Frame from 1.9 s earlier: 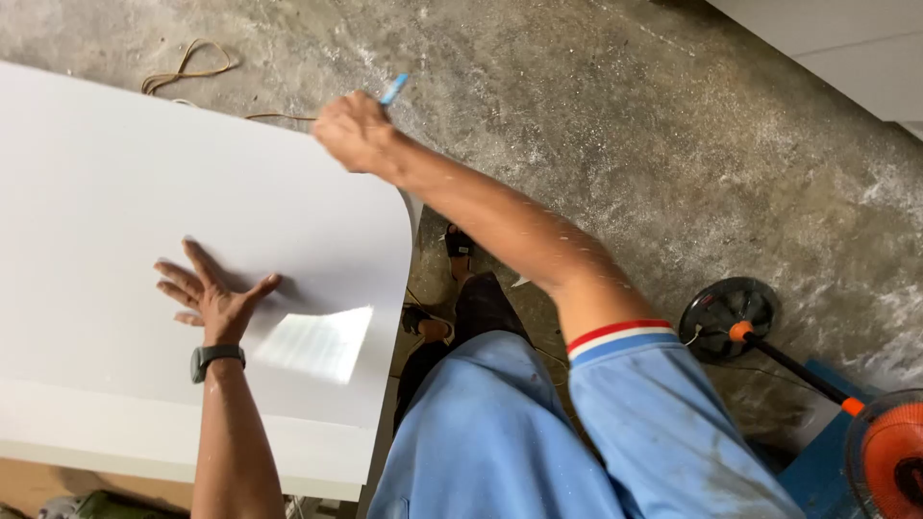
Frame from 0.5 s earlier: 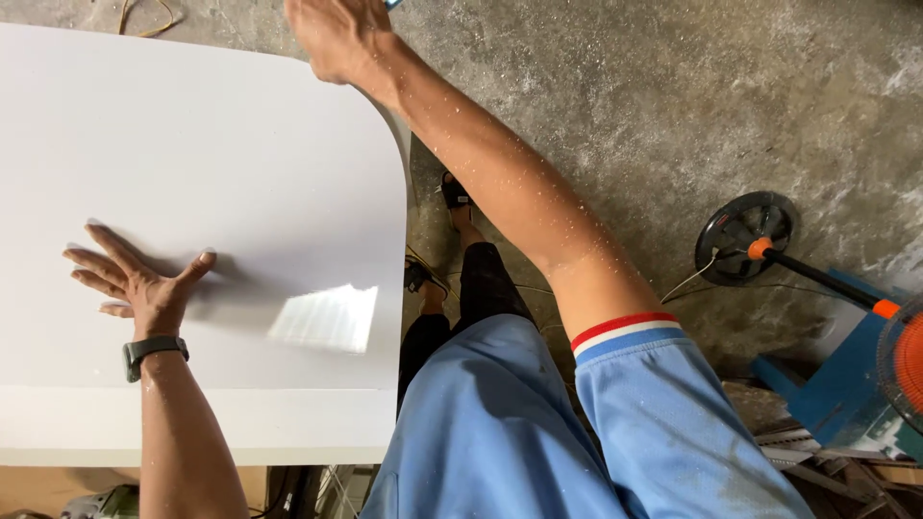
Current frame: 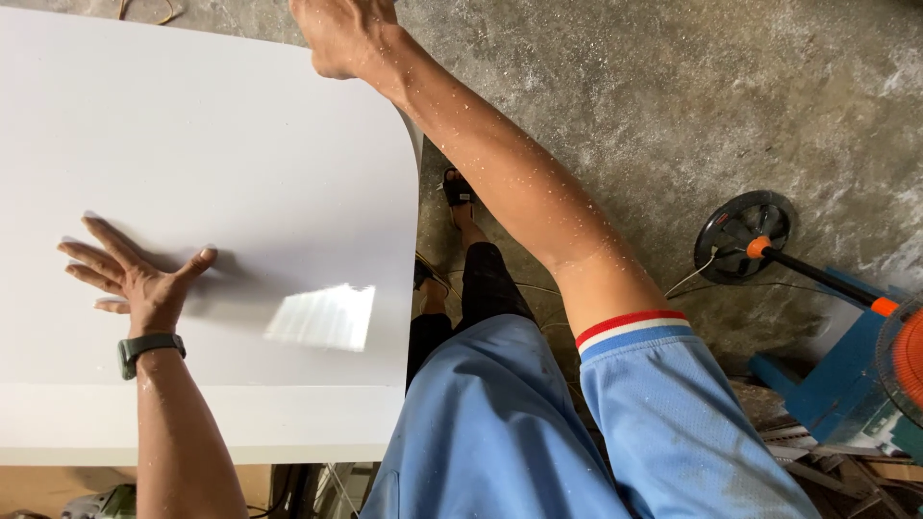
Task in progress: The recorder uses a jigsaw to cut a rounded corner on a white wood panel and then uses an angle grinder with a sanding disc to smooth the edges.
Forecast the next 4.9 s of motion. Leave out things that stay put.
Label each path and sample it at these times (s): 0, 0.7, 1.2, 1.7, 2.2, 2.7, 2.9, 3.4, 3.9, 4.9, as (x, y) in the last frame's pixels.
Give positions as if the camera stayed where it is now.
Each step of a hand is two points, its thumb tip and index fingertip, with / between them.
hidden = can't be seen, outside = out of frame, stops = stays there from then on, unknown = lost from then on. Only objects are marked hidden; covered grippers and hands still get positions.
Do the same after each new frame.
thin metal blade tool with a blue end: hidden outside (425, 30) (464, 70) (489, 166) (455, 58) (411, 29) (422, 44) (491, 200) (500, 153)
left hand: (219, 260)/(91, 228) (215, 261)/(82, 225) (209, 260)/(79, 225) (211, 258)/(83, 227) (208, 257)/(80, 225) (211, 263)/(82, 230) (213, 266)/(83, 231) (214, 268)/(87, 238) (215, 264)/(88, 236) (222, 281)/(99, 250)

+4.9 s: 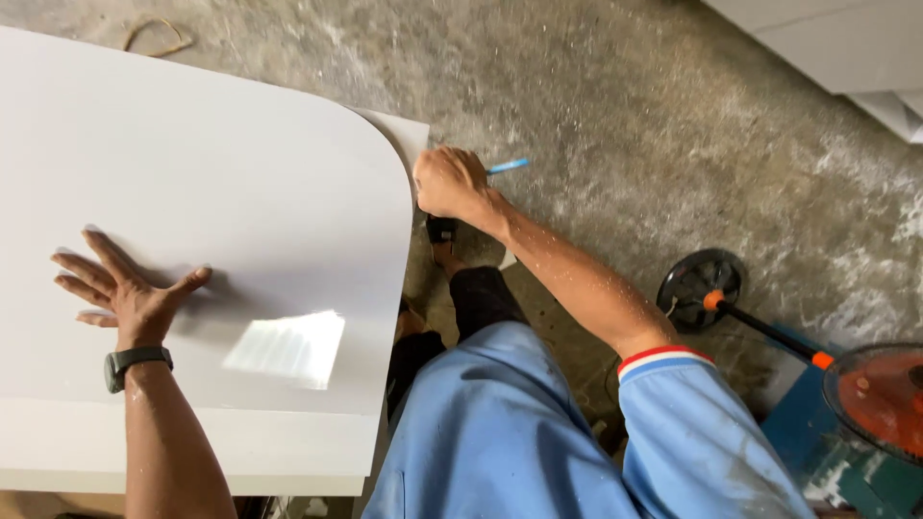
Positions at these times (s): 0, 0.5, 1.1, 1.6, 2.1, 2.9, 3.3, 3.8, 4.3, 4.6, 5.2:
white panel with a rounded corner: (180, 259) (180, 259) (180, 259) (180, 259) (180, 259) (180, 259) (180, 259) (180, 259) (180, 259) outside (14, 277)
thin metal blade tool with a blue end: (499, 169) (500, 117) (412, 23) (442, 50) (501, 137) outside outside outside outside stops
left hand: (213, 281)/(89, 241) (214, 280)/(91, 243) (214, 282)/(89, 245) (217, 284)/(93, 248) (216, 281)/(96, 249) (297, 265)/(300, 254) (214, 440)/(223, 423) outside (191, 499)/(187, 491) (264, 392)/(249, 401) (324, 379)/(322, 388)
right hand: (442, 185)/(443, 195) (430, 161)/(431, 167) (356, 83)/(341, 87) (375, 90)/(368, 101) (408, 137)/(414, 156) (405, 277)/(401, 279) (157, 403)/(164, 393) (243, 326)/(239, 293) (286, 118)/(289, 73) outside (250, 3)/outside

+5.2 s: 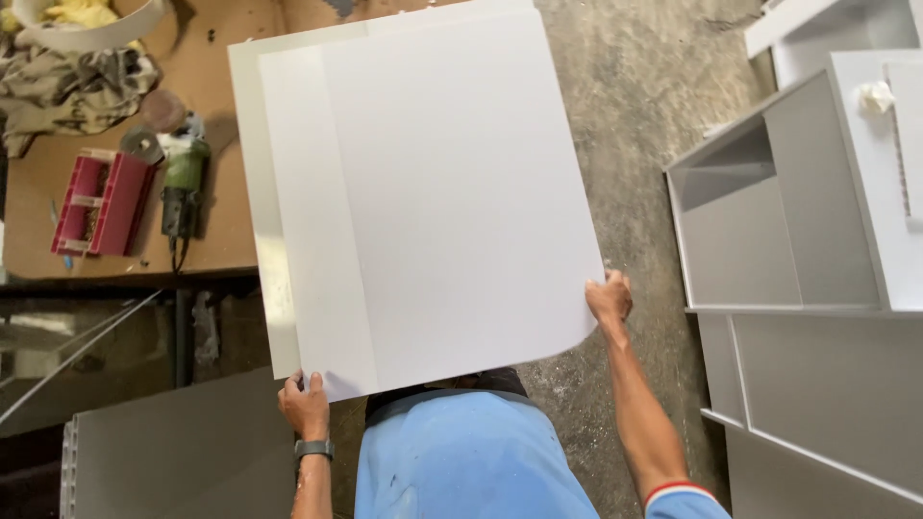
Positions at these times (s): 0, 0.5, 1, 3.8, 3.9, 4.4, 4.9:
white panel with a rounded corner: (425, 199) (427, 232) (416, 258) outside outside outside outside
left hand: (316, 374)/(299, 373) (351, 403)/(360, 398) (335, 432)/(343, 418) unknown
right hand: (591, 285)/(604, 275) (584, 293)/(602, 293) (580, 323)/(590, 330) (198, 420)/(236, 474) (230, 388)/(266, 437) (305, 358)/(318, 341) (320, 396)/(319, 391)

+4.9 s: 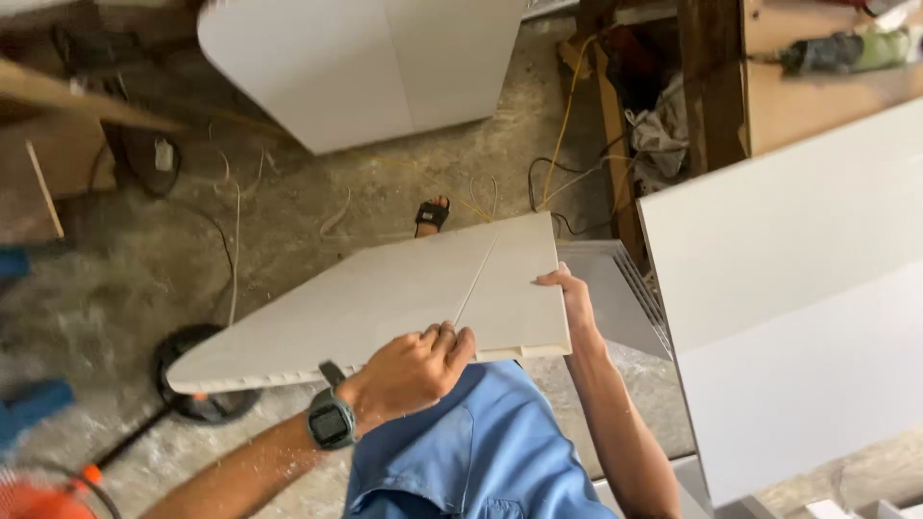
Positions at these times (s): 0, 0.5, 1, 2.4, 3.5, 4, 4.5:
white panel with a rounded corner: (404, 306) (330, 179) (304, 147) (278, 129) (497, 146) stops
square-cornered two-tone white panel: (815, 296) (815, 296) (815, 296) (815, 296) (816, 299) (753, 207) (806, 244)
left hand: (449, 352)/(459, 330) (389, 261)/(397, 243) (371, 216)/(382, 195) (340, 133)/(351, 81) (571, 199)/(580, 189) (546, 186)/(534, 191) (543, 290)/(525, 284)
right hand: (541, 274)/(537, 266) (455, 213)/(458, 207) (433, 174)/(437, 174) (472, 324)/(481, 311) (681, 435)/(671, 418) (704, 391)/(694, 387) (755, 369)/(783, 358)

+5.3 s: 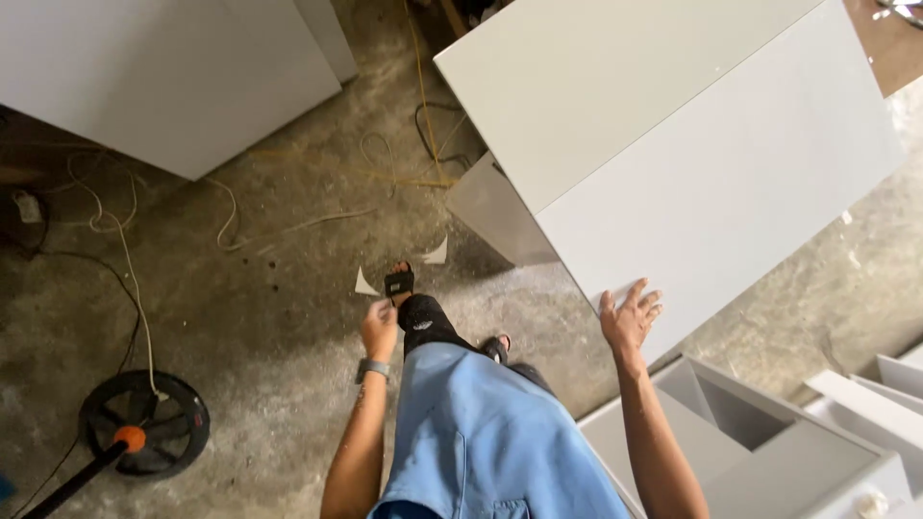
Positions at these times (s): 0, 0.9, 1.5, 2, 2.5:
left hand: (391, 306)/(385, 298) outside (361, 3)/outside (352, 0)/outside outside
right hand: (605, 290)/(647, 276) (574, 95)/(604, 96) (560, 58)/(595, 57) (551, 57)/(586, 65) outside

